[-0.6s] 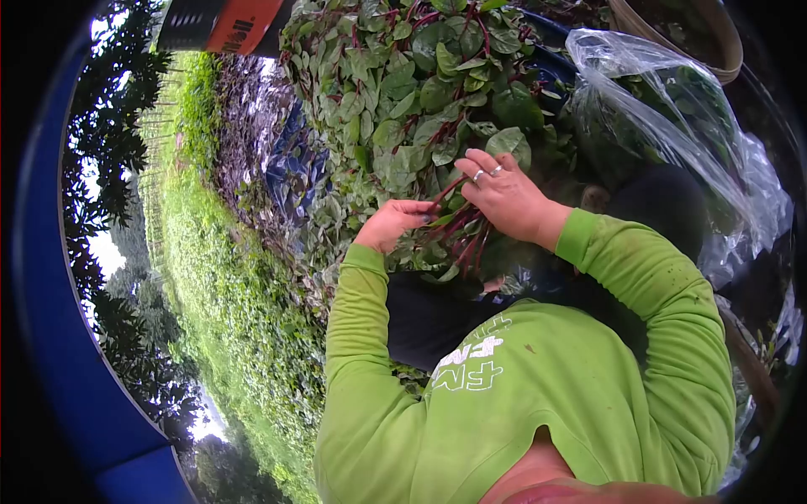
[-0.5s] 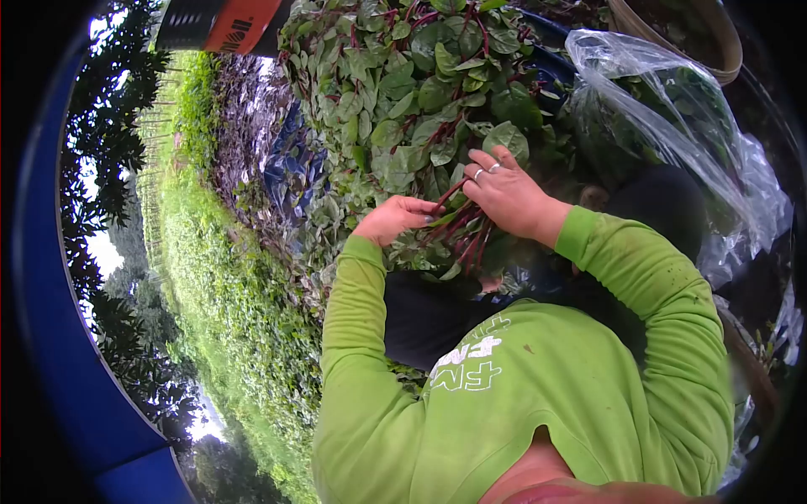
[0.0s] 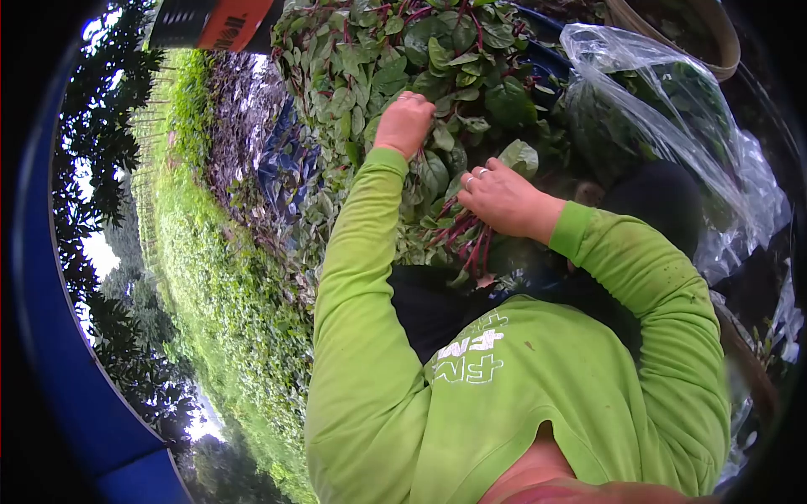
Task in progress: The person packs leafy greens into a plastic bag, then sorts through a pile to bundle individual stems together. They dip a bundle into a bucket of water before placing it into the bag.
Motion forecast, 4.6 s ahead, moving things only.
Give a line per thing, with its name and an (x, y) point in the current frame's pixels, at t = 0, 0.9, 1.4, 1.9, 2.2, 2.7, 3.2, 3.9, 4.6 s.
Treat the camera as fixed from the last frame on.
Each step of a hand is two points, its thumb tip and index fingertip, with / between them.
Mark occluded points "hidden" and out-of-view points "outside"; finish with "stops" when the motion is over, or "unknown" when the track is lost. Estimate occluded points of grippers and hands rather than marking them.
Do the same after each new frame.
bundle of red-stemmed leafy greens: (480, 217) (480, 226) (482, 222) (482, 222) (478, 217) (472, 215) (462, 196) (474, 205) (482, 228)
green leafy sprig: (426, 157) (408, 172) hidden hidden hidden hidden hidden hidden hidden
red stem with green leaves: hidden hidden hidden hidden hidden hidden hidden (393, 156) (413, 173)
left hand: (428, 115)/(431, 109) (350, 122)/(358, 116) (296, 150)/(289, 151) (418, 146)/(409, 135) (461, 177)/(463, 167) (470, 214)/(450, 151) (371, 70)/(365, 64) (371, 132)/(363, 131) (419, 187)/(426, 174)
right hand: (481, 206)/(476, 201) (483, 215)/(477, 208) (485, 210)/(477, 205) (476, 211)/(463, 208) (472, 198)/(460, 190) (477, 210)/(455, 167) (472, 184)/(466, 178) (474, 199)/(467, 195) (490, 219)/(483, 212)

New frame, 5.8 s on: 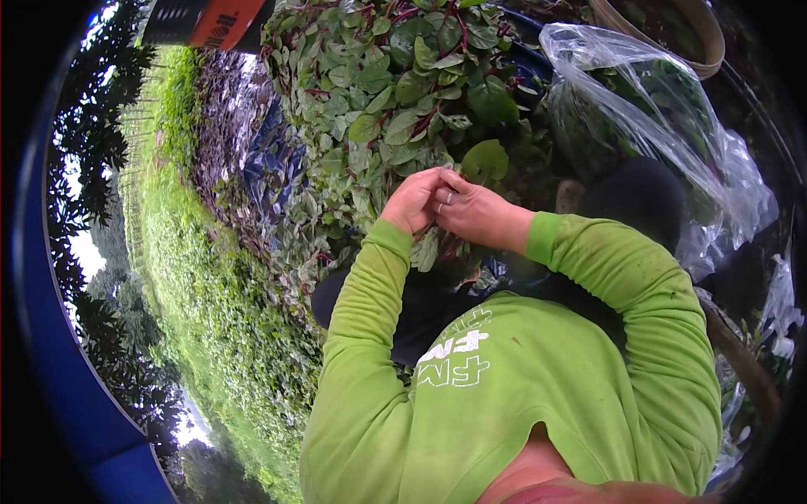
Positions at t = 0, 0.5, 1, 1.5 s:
small green leaf: hidden hidden (440, 158) (467, 161)
left hand: (442, 167)/(454, 172) (319, 175)/(343, 173) (453, 163)/(454, 145) (487, 162)/(496, 164)

